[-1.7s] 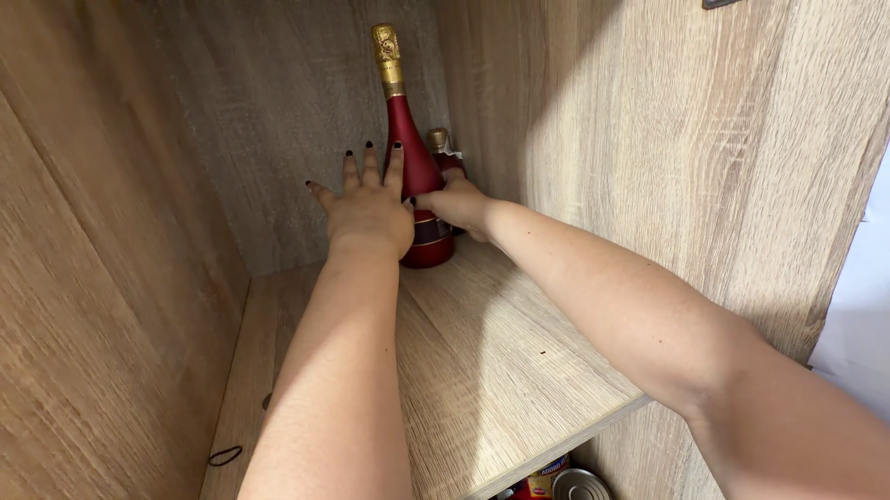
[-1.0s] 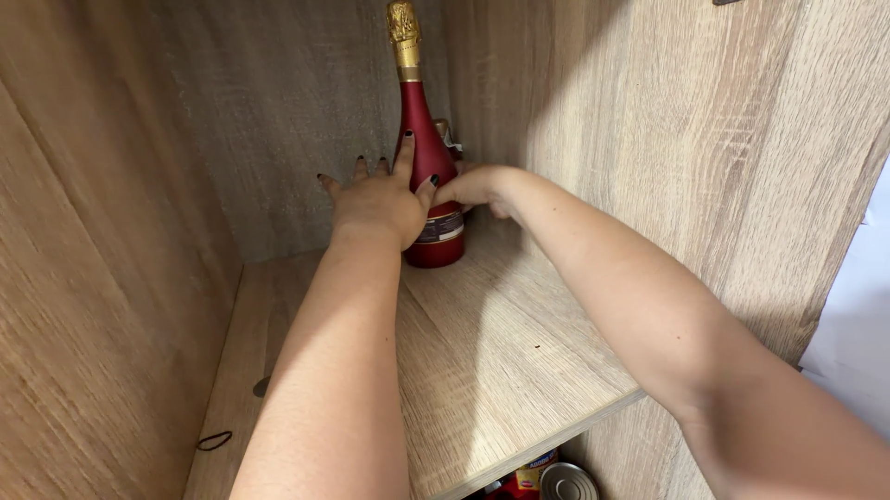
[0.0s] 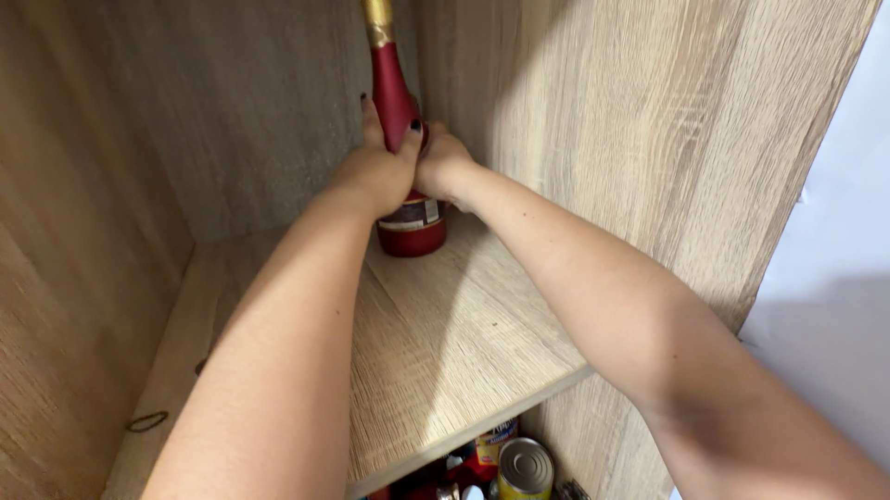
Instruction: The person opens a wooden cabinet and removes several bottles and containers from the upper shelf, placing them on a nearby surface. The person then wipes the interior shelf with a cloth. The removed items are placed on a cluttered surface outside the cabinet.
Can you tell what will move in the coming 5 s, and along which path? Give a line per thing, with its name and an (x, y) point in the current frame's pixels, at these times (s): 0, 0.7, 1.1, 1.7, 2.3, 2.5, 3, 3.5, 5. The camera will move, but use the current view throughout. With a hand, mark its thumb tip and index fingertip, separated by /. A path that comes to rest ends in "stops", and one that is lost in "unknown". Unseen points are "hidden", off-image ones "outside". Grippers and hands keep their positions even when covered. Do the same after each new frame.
tall red bottle with gold foil top: (399, 132) (391, 260) hidden hidden hidden hidden hidden hidden hidden
right hand: (388, 162)/(418, 136) (339, 221)/(354, 198) unknown

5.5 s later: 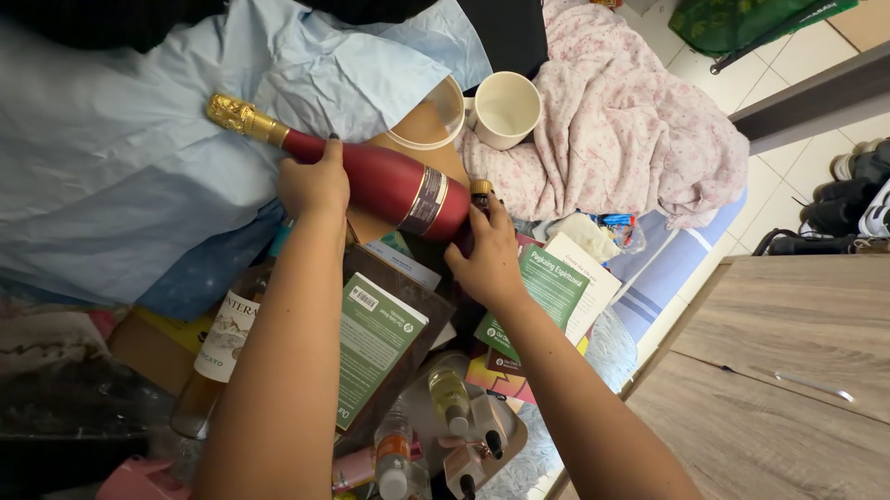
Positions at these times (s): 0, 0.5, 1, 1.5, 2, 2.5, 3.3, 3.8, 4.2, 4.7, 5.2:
tall red bottle with gold foil top: (362, 172) (380, 154) (348, 4) stops
left hand: (336, 138)/(305, 160) (398, 151)/(345, 123) (600, 285)/(619, 224) (754, 378)/(783, 324) outside outside unknown
right hand: (452, 250)/(471, 200) (473, 241)/(499, 177) (585, 286)/(625, 223) (736, 377)/(786, 332) outside outside unknown

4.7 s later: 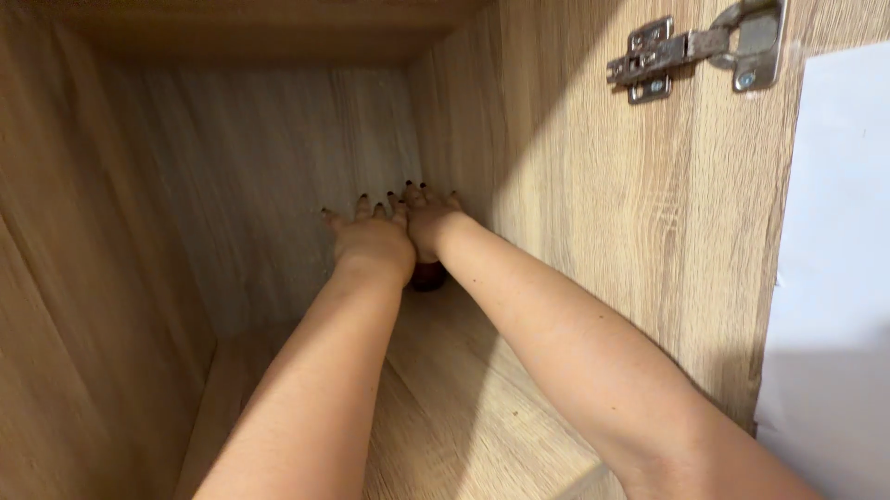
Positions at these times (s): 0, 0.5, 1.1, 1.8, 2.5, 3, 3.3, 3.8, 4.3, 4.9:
small dark red bottle with gold cap and torn seal: (428, 271) (428, 271) (426, 246) (427, 244) (422, 255) outside hidden hidden hidden hidden
left hand: (399, 253)/(397, 196) (382, 268)/(390, 215) (379, 285)/(386, 231) (379, 283)/(384, 236) (448, 261)/(427, 247) outside unknown
right hand: (406, 256)/(392, 193) (401, 228)/(394, 185) (416, 219)/(408, 190) (422, 209)/(410, 189) unknown

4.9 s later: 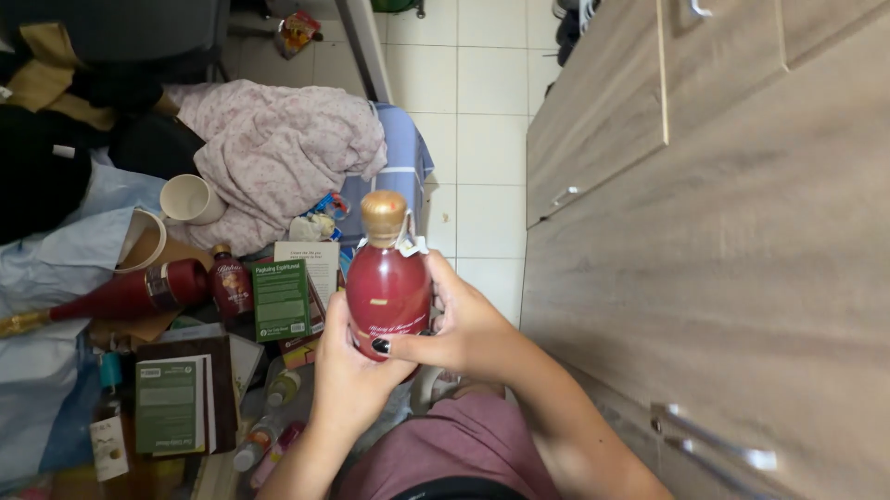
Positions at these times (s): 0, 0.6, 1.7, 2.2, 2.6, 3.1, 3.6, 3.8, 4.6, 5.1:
small dark red bottle with gold cap and torn seal: (388, 285) (348, 162) (344, 137) (294, 107) (294, 107) (294, 107) (294, 107) (294, 107) hidden hidden
left hand: (421, 348)/(381, 299) (394, 233)/(323, 200) (390, 204)/(334, 178) (379, 214)/(349, 176) (390, 207)/(373, 173) (398, 204)/(383, 173) (404, 242)/(396, 208) (410, 253)/(406, 223) (451, 306)/(454, 267) (564, 398)/(585, 345)
right hand: (388, 349)/(388, 260) (345, 204)/(365, 151) (334, 168)/(369, 142) (378, 205)/(385, 169) (388, 201)/(396, 167) (394, 197)/(406, 162) (410, 231)/(424, 203) (418, 247)/(425, 219) (461, 306)/(480, 268) (563, 413)/(604, 375)

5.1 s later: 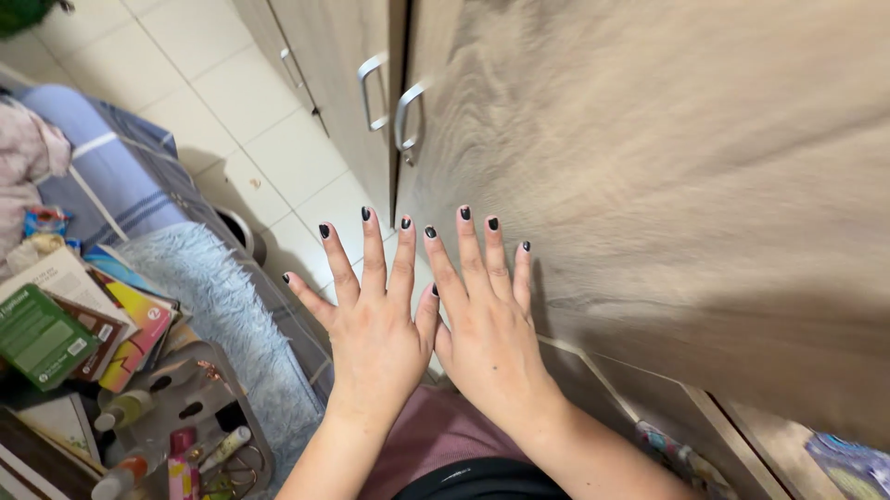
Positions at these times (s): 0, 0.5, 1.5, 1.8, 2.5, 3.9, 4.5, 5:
left hand: (432, 290)/(406, 226) (607, 348)/(617, 260) outside outside unknown
right hand: (433, 304)/(433, 238) (612, 360)/(663, 278) outside outside unknown

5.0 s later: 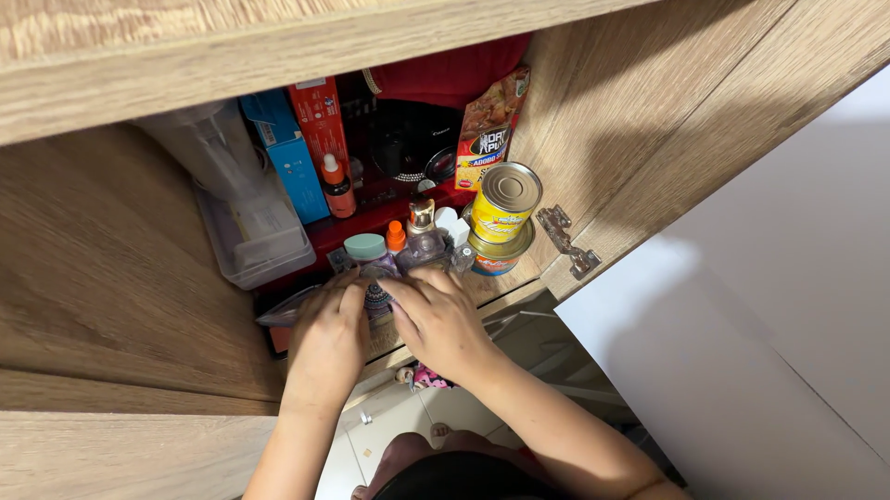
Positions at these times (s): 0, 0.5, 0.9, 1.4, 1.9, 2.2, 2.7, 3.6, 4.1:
pink floral cloth: (426, 376) (428, 364) (497, 378) hidden hidden hidden hidden hidden hidden
left hand: (355, 305)/(360, 279) (388, 324)/(390, 297) (468, 385)/(442, 318) (774, 330)/(807, 153) unknown
right hand: (397, 313)/(387, 286) (449, 374)/(438, 350) (515, 381)/(502, 355) unknown

